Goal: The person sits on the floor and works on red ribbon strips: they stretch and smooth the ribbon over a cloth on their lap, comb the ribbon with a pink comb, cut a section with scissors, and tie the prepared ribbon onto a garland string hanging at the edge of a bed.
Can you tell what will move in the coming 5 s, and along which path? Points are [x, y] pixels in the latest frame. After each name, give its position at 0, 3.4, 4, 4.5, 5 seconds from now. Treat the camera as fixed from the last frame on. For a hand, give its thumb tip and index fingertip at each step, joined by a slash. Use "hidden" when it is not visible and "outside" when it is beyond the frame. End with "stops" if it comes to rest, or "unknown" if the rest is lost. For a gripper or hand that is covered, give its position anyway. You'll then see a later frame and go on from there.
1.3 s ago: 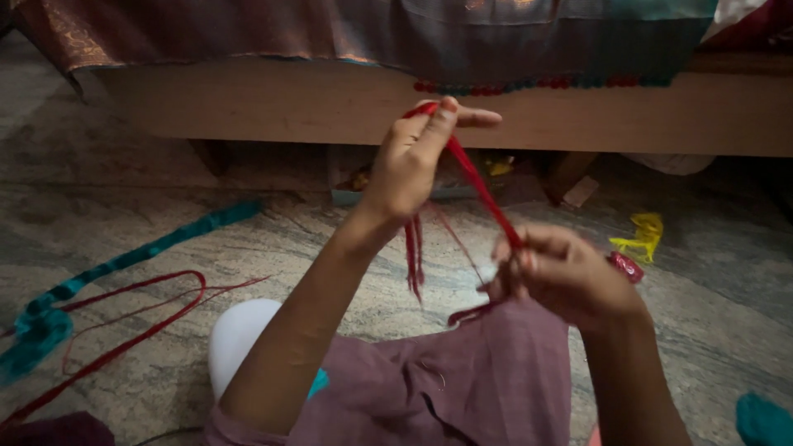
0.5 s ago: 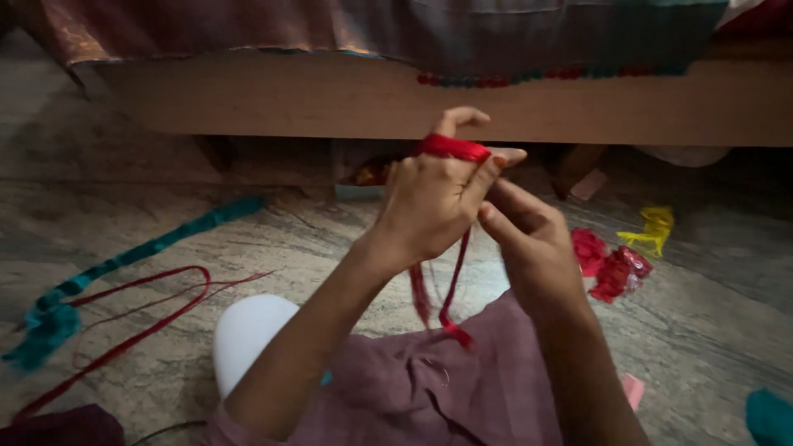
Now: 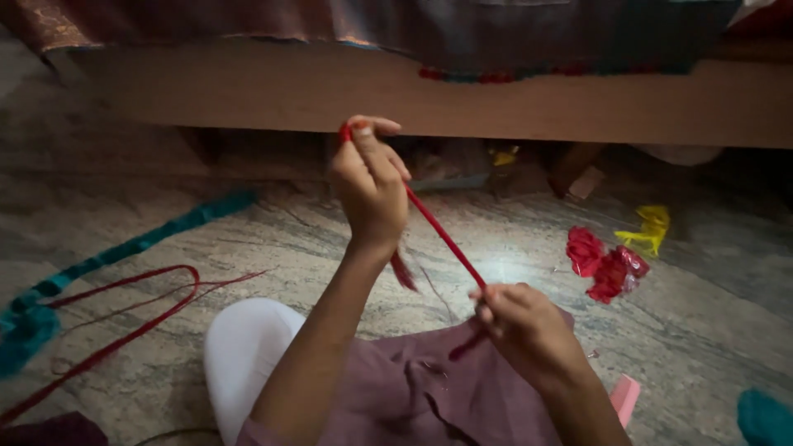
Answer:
red silk thread bundle: [436, 227] [491, 267] [504, 238] [462, 305] [449, 313]
left hand: [360, 123]/[397, 136] [167, 209]/[166, 202] [466, 177]/[457, 181] [349, 249]/[342, 245] [524, 298]/[520, 292]
right hand: [492, 294]/[474, 299] [537, 233]/[532, 243] [584, 278]/[571, 282] [600, 342]/[594, 352] [590, 343]/[579, 348]

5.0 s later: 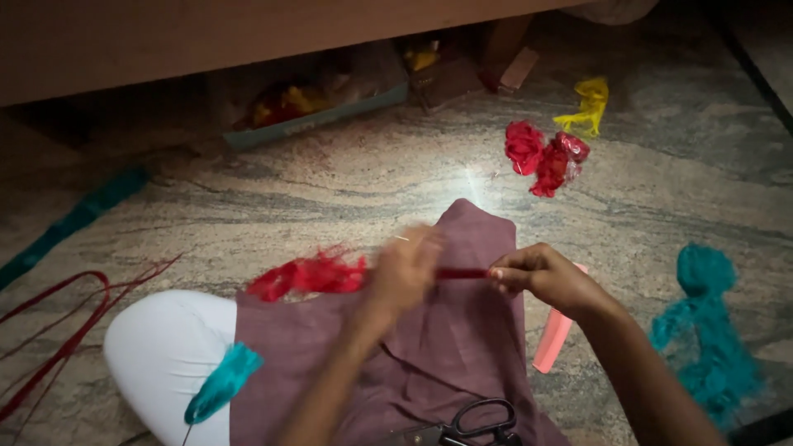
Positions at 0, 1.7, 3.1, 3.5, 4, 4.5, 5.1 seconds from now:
red silk thread bundle: [353, 275] [320, 263] [328, 269] [330, 260] [327, 261] [337, 266] [270, 280]
black-handled scissors: [449, 432] hidden [406, 280] [431, 327] [476, 411] stops
left hand: [423, 244]/[422, 237] [300, 174]/[302, 175] [290, 191]/[291, 189] [310, 183]/[310, 181] [321, 198]/[322, 196] [343, 204]/[344, 202] [354, 206]/[359, 205]

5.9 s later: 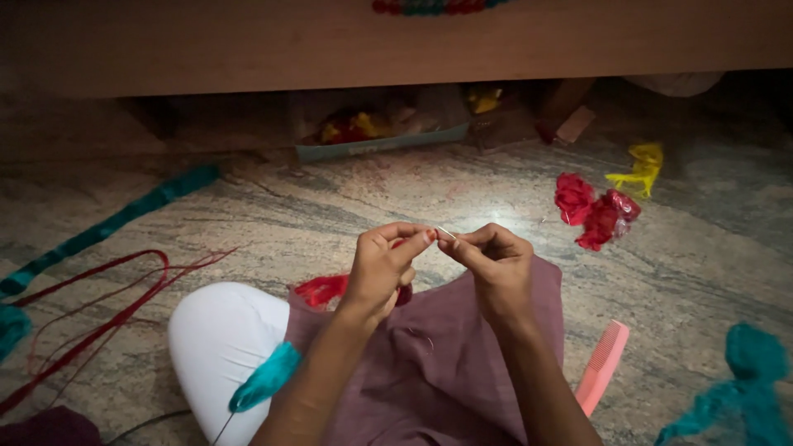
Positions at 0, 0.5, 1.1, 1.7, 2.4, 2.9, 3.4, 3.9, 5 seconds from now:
red silk thread bundle: [325, 290] [324, 291] [329, 291] [329, 291] [325, 293] [328, 291] [328, 293] [331, 289] [389, 277]
metal needle: [447, 234] [444, 240] [437, 238] [435, 234] [437, 256] [450, 266] [446, 266] [454, 262] [524, 280]
left hand: [426, 235]/[431, 235] [428, 240]/[433, 242] [420, 235]/[425, 234] [417, 226]/[422, 229] [413, 221]/[419, 232] [410, 210]/[445, 221] [441, 227]/[443, 222] [429, 206]/[447, 213] [505, 269]/[499, 258]
right hand: [457, 241]/[462, 245] [456, 246]/[458, 251] [447, 244]/[445, 250] [444, 242]/[441, 240] [434, 227]/[439, 224] [460, 222]/[450, 226] [460, 227]/[454, 216] [464, 226]/[457, 222] [530, 289]/[522, 286]

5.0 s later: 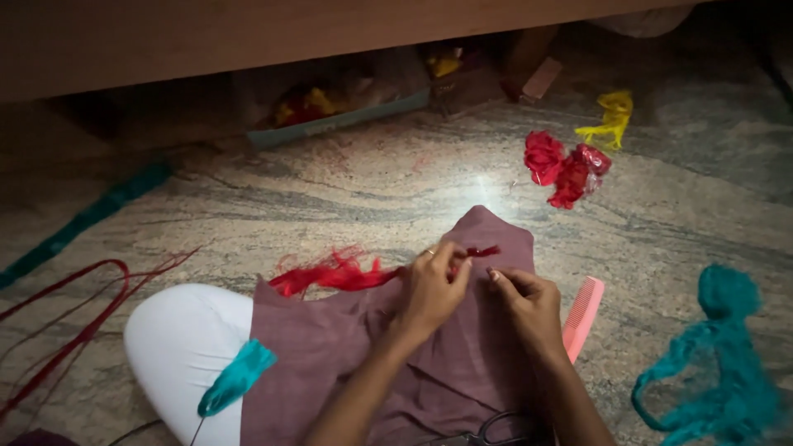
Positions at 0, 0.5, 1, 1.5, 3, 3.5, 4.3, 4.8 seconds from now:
red silk thread bundle: [347, 276] [345, 276] [350, 276] [345, 275] [341, 100] [367, 96] [412, 252] [513, 245]
metal needle: [488, 266] [479, 267] [468, 261] [461, 259] hidden hidden [448, 141] [588, 79]
left hand: [466, 257]/[459, 246] [464, 259]/[471, 262] [438, 241]/[443, 248] [449, 255]/[449, 255] [336, 240]/[328, 249] [354, 246]/[362, 249] [396, 169]/[421, 118] [581, 98]/[595, 91]
right hand: [493, 276]/[487, 273] [490, 278]/[490, 269] [479, 272]/[478, 265] [473, 271]/[475, 260] unknown

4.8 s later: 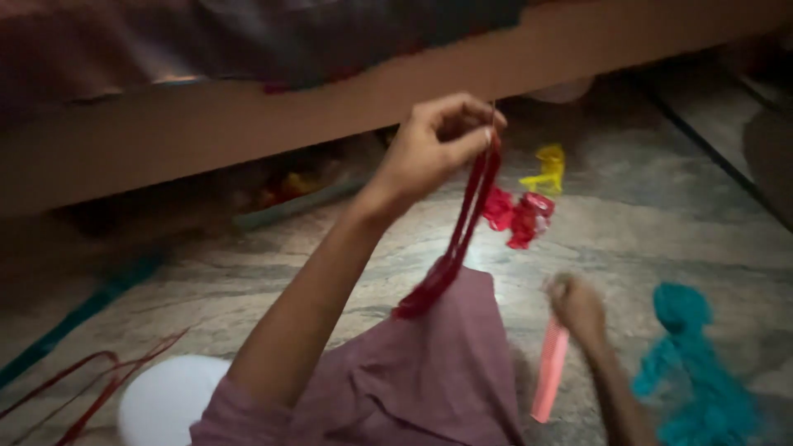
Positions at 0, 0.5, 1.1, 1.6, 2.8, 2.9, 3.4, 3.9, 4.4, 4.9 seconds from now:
red silk thread bundle: [465, 235] [520, 197] [444, 308] [434, 314] [428, 315] [423, 316] [421, 317] [418, 323] stops
pink comb: [550, 365] [569, 331] [505, 261] [459, 282] [514, 272] [468, 277] [459, 291] [538, 276] [497, 277] [468, 291]
metal needle: [493, 118] [533, 135] [389, 345] [381, 348] [363, 351] [361, 354] [350, 359] [339, 376] [326, 382] [329, 381]
left hand: [490, 129]/[500, 125] [518, 176]/[525, 175] [399, 336]/[405, 336] [393, 328]/[401, 323] [367, 346]/[365, 341] [366, 345]/[364, 341] [356, 352]/[354, 351] [342, 370]/[338, 377] [333, 384]/[328, 389] [335, 382]/[330, 390]
right hand: [547, 286]/[562, 283] [553, 358]/[565, 365] [497, 306]/[493, 300] [491, 317]/[491, 302] [509, 316]/[510, 313] [484, 328]/[482, 315] [495, 323]/[485, 311] [530, 313]/[543, 299] [512, 324]/[507, 302] [500, 329]/[486, 298]

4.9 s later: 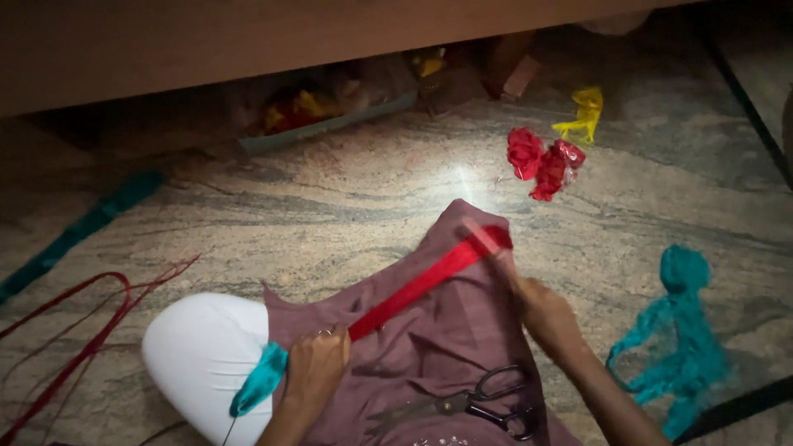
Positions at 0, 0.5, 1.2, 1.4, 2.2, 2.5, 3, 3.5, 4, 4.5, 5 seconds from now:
red silk thread bundle: [429, 280] [440, 278] [433, 285] [445, 288] [442, 290] [440, 290] [442, 289] [446, 288] [443, 288] [440, 284] [438, 280]
pink comb: [489, 248] [505, 228] [449, 256] [539, 222] [484, 244] [492, 239] [507, 230] [535, 231] [514, 262] [518, 271] [425, 300]
metal needle: [337, 331] [370, 326] [361, 330] [364, 345] [350, 342] [348, 342] [347, 341] stops
left hand: [343, 332]/[338, 339] [374, 324]/[371, 322] [364, 332]/[362, 320] [364, 341]/[358, 342] [358, 346]/[355, 330] [357, 346]/[354, 329] [354, 346]/[351, 329] [355, 346]/[351, 331] [353, 346]/[349, 329] stops
right hand: [520, 289]/[510, 257] [525, 270]/[525, 238] [515, 280]/[497, 257] [534, 263]/[539, 249] [525, 272]/[524, 257] [535, 270]/[527, 251] [543, 265]/[545, 245] [553, 272]/[554, 250] [554, 301]/[546, 287] [555, 293]/[555, 281] [497, 321]/[478, 297]

